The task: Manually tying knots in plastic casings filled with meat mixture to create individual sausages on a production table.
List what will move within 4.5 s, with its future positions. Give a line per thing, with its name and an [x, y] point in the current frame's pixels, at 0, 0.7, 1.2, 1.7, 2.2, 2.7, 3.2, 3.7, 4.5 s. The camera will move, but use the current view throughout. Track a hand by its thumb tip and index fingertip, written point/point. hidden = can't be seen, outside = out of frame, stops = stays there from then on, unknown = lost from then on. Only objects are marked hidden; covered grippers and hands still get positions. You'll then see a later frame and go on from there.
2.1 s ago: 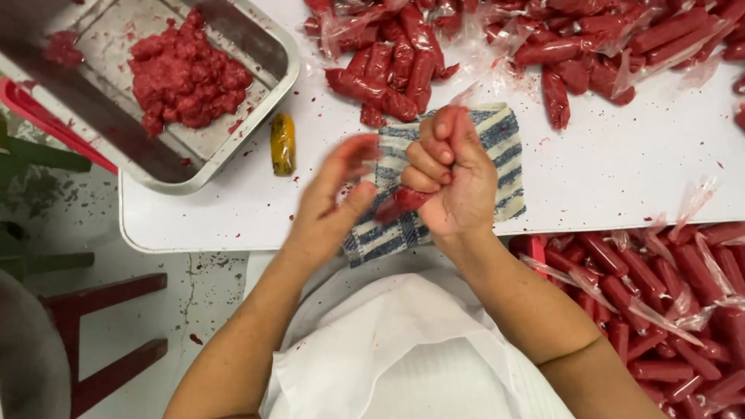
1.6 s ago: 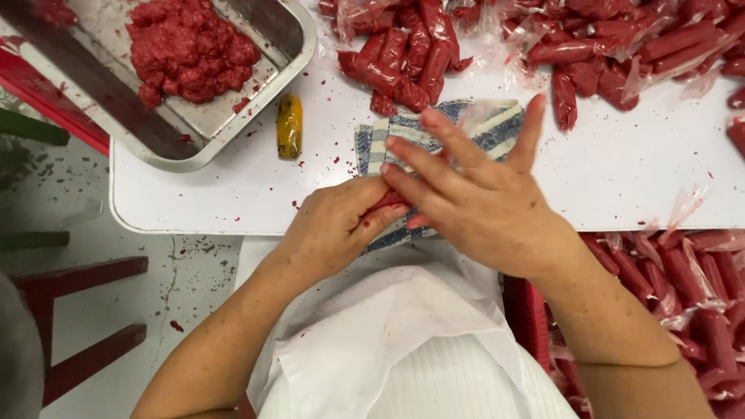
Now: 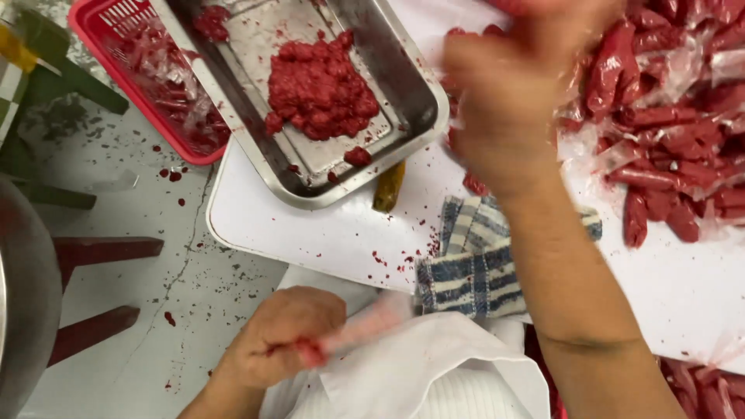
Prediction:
red sausage in plastic casing: [305, 349] [445, 251] [487, 272] [471, 259] [446, 307] [472, 257] [496, 246] [492, 244] [465, 260]
small yellow pricking tool: [389, 186] [389, 186] [389, 186] [389, 186] [389, 186] [389, 186] [407, 181] [470, 253] [401, 157]
left hand: [321, 342]/[327, 347] [493, 244]/[498, 262] [467, 291]/[481, 251] [455, 327]/[452, 341] [509, 328]/[512, 318] [500, 286]/[493, 311] [411, 204]/[421, 182] [470, 270]/[491, 254] [531, 318]/[528, 267]
right hand: [473, 52]/[443, 84] [481, 277]/[473, 296] [528, 285]/[521, 293] [483, 313]/[469, 309] [535, 310]/[533, 311] [520, 300]/[512, 309] [542, 252]/[550, 249] [542, 249]/[544, 246] [519, 285]/[510, 284]

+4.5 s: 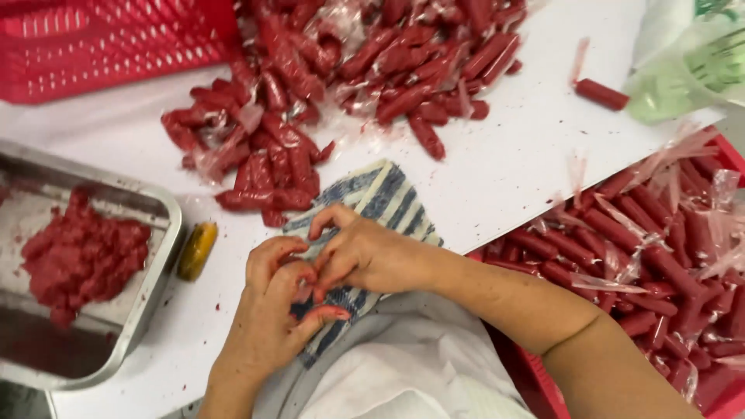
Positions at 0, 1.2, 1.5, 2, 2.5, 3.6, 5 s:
red sausage in plastic casing: [312, 285] [334, 302] [533, 53] [529, 74] [524, 102] stops
red sausage in plastic casing: [264, 200] [264, 200] [264, 200] [264, 200] [273, 200] [309, 293] [188, 363]
left hand: [342, 314]/[315, 274] [273, 248]/[288, 252] [245, 266]/[251, 239] [276, 271]/[281, 259] [247, 204]/[252, 188] [311, 304]/[312, 300] [227, 352]/[212, 327]
right hand: [322, 291]/[314, 298] [319, 272]/[317, 291] [580, 18]/[556, 19] unknown

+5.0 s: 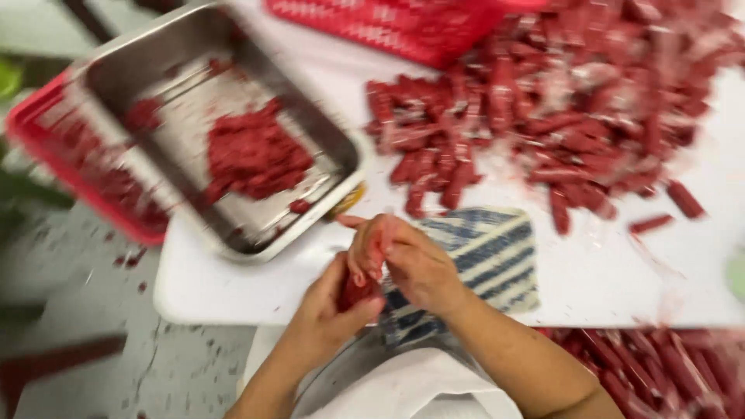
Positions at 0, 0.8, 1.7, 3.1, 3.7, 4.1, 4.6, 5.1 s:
red sausage in plastic casing: [356, 289] [518, 305] [446, 321] [472, 277] [673, 215] [682, 195] [694, 169] [694, 169]
red sausage in plastic casing: [420, 183] [420, 183] [420, 183] [420, 183] [420, 183] [420, 183] [420, 183] [417, 166]
left hand: [372, 297]/[358, 269] [446, 327]/[449, 323] [438, 311]/[427, 323] [468, 274]/[471, 271] [464, 229]/[482, 209] [431, 214]/[436, 192] [408, 180]/[395, 175] [419, 165]/[396, 156]
right hand: [377, 243]/[371, 263] [488, 289]/[480, 300] [483, 304]/[475, 303] [443, 277]/[457, 251] [692, 201]/[649, 196] unknown

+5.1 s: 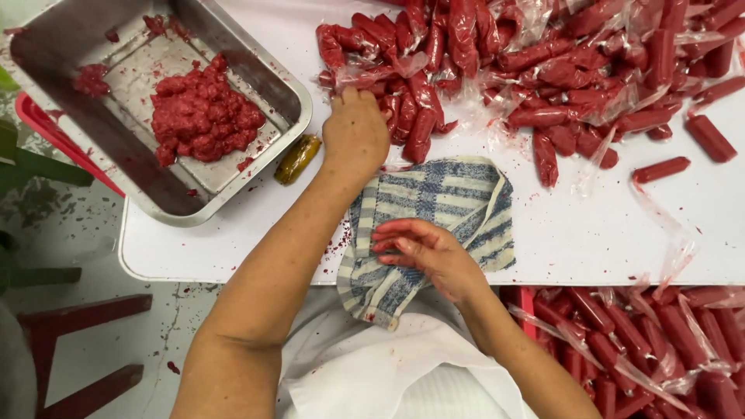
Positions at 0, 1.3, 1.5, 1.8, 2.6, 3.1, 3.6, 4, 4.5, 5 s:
red sausage in plastic casing: [388, 116] [370, 230] [372, 225] [371, 217] [422, 227] [404, 240] [377, 264] [363, 305] [369, 213] [426, 220]
left hand: [387, 115]/[363, 107] [389, 241]/[387, 222] [379, 240]/[380, 228] [371, 241]/[366, 167] [448, 192]/[438, 215] [298, 256]/[328, 249] [349, 330]/[351, 337] [376, 272]/[387, 271] [379, 252]/[381, 270] [352, 199]/[339, 163]
right hand: [395, 239]/[378, 225] [432, 165]/[398, 164] [436, 180]/[398, 157] [392, 203]/[372, 209] [416, 233]/[409, 250] [389, 235]/[381, 242] [370, 319]/[362, 319] [398, 274]/[395, 270] [399, 254]/[389, 254] [443, 219]/[442, 214]

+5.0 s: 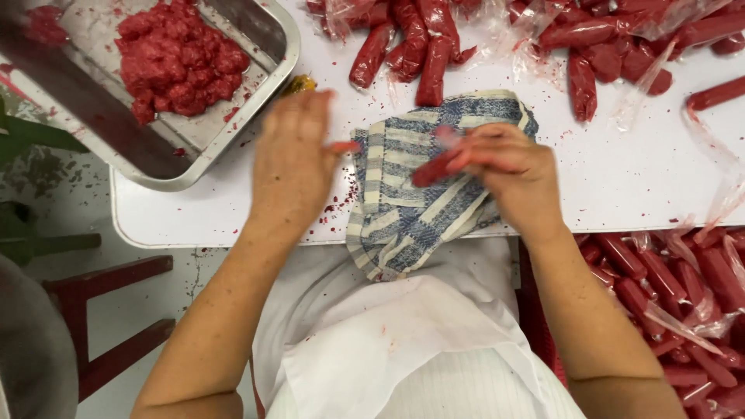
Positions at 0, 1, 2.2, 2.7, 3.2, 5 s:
red sausage in plastic casing: [440, 168] [462, 150] [467, 152] [476, 162] [452, 167] hidden
small yellow pricking tool: [296, 91] [387, 172] [447, 170] [380, 142] [301, 101] [301, 101]
left hand: [355, 148]/[338, 105] [376, 177]/[393, 161] [446, 186]/[465, 163] [357, 169]/[388, 134] [451, 216]/[425, 181] [395, 100]/[397, 71]
right hand: [460, 165]/[458, 159] [488, 143]/[489, 143] [484, 160]/[482, 151] [490, 165]/[485, 153] [454, 185]/[427, 191] outside

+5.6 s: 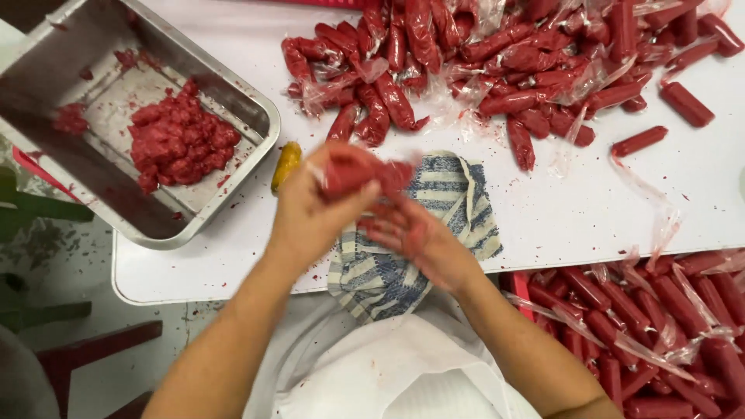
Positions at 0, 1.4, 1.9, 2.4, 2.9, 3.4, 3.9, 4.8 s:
red sausage in plastic casing: [355, 177] [315, 273] [260, 321] [112, 412] [263, 248] [398, 262] [388, 244] [372, 218]
left hand: [387, 193]/[374, 167] [337, 284]/[335, 268] [282, 339]/[301, 306] [122, 398]/[158, 385] [228, 279]/[229, 222] [346, 265]/[356, 280] [352, 304]/[359, 318] [374, 268]/[376, 276]
right hand: [421, 228]/[375, 189] [337, 250]/[331, 256] [254, 306]/[265, 291] [174, 129]/[160, 134] [251, 243]/[258, 266] [401, 268]/[380, 263] [364, 296]/[363, 291] [388, 257]/[380, 253]

